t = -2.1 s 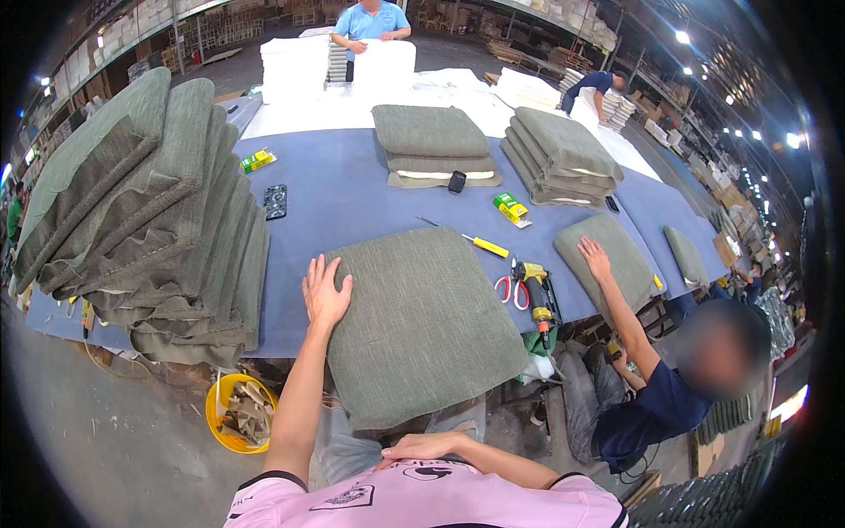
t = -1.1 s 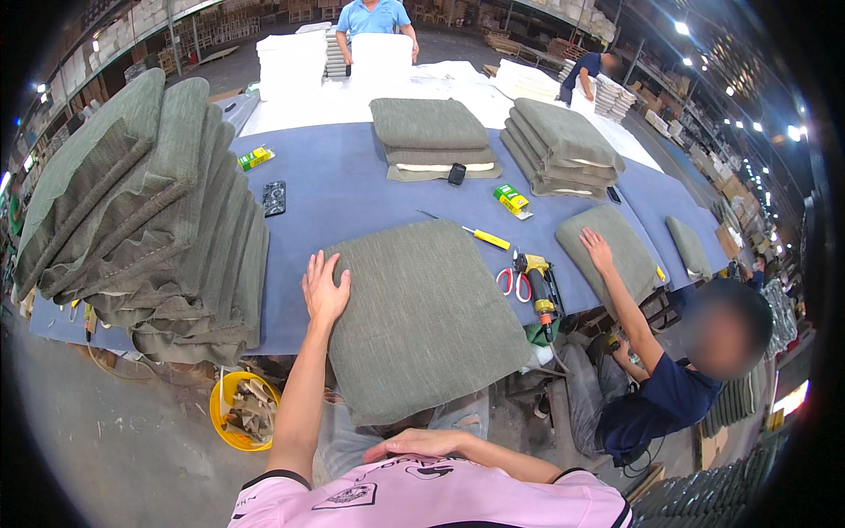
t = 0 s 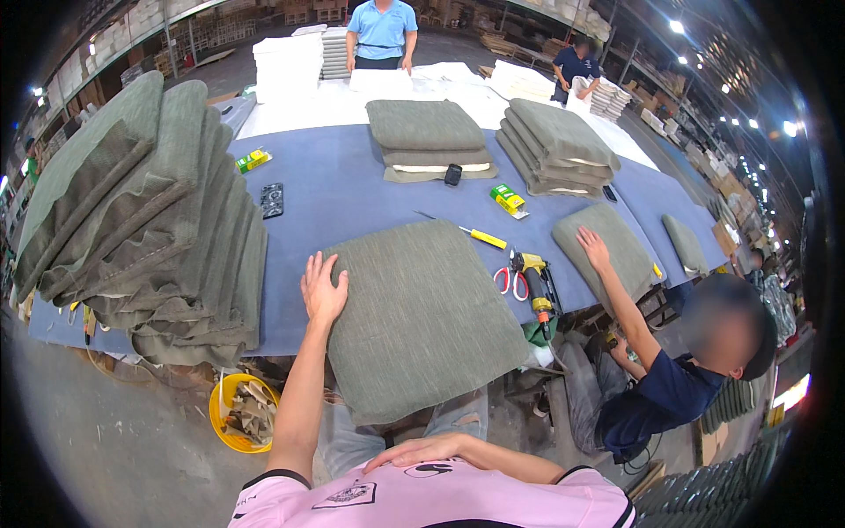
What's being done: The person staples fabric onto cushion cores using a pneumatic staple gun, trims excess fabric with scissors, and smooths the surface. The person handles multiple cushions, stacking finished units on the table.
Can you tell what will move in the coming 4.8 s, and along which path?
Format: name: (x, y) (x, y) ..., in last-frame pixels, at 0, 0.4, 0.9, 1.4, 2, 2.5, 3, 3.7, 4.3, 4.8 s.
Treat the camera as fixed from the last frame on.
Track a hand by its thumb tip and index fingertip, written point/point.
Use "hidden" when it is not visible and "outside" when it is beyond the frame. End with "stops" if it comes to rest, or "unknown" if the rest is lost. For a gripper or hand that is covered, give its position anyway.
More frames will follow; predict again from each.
right hand: (394, 464)/(369, 470) (394, 464)/(371, 471) (386, 460)/(380, 468) (399, 449)/(417, 451) (398, 456)/(413, 460) (401, 439)/(418, 441) (401, 462)/(416, 466) stops

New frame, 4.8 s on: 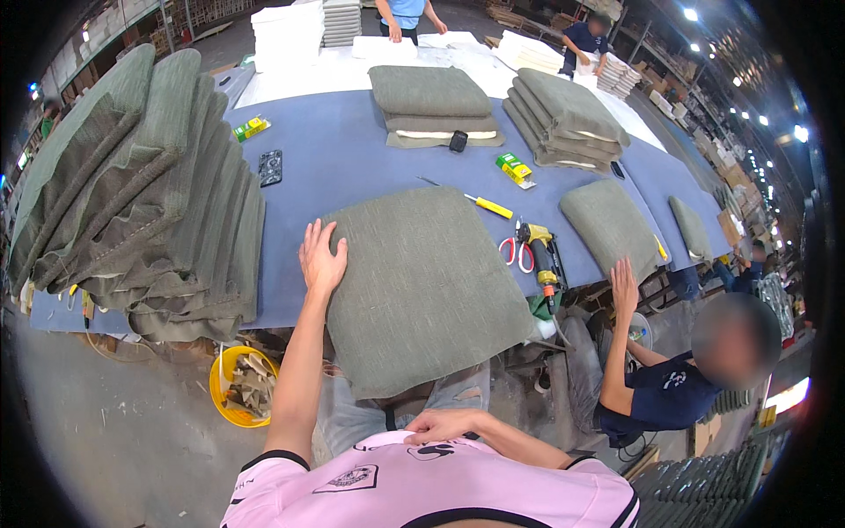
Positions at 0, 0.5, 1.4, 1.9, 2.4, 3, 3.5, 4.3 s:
yellow-handled long screwdriver: (475, 201) (475, 201) (475, 201) (475, 201) (478, 203) (484, 267) (465, 322) (461, 333)
left hand: (342, 242)/(332, 224) (343, 241)/(333, 224) (342, 242)/(332, 223) (343, 242)/(333, 224) (342, 243)/(331, 226) (343, 239)/(328, 220) (344, 237)/(330, 219) (377, 283)/(359, 247)
right hand: (404, 442)/(413, 446) (403, 439)/(404, 443) (416, 420)/(398, 419) (420, 403)/(415, 401) (497, 225)/(503, 205) (524, 298)/(523, 273) (510, 342)/(499, 318) (496, 360)/(488, 332)

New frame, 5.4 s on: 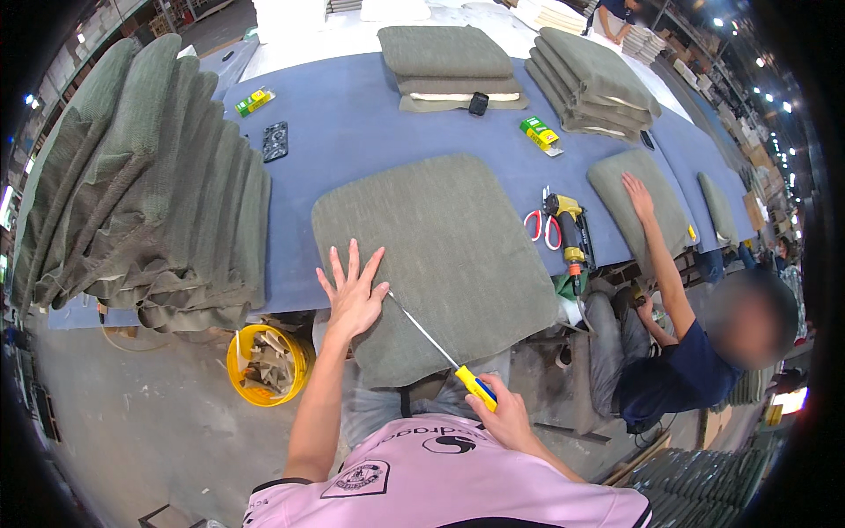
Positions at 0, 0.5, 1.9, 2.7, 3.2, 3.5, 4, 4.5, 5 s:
yellow-handled long screwdriver: (449, 359) (448, 360) (453, 352) (460, 351) (462, 350) (461, 348) (453, 356) (462, 346) (453, 353)
right hand: (467, 399)/(478, 379) (466, 400)/(475, 379) (475, 390)/(481, 363) (487, 387)/(491, 360) (489, 386)/(491, 359) (490, 386)/(492, 358) (475, 390)/(479, 371) (489, 382)/(493, 353) (476, 387)/(478, 368)

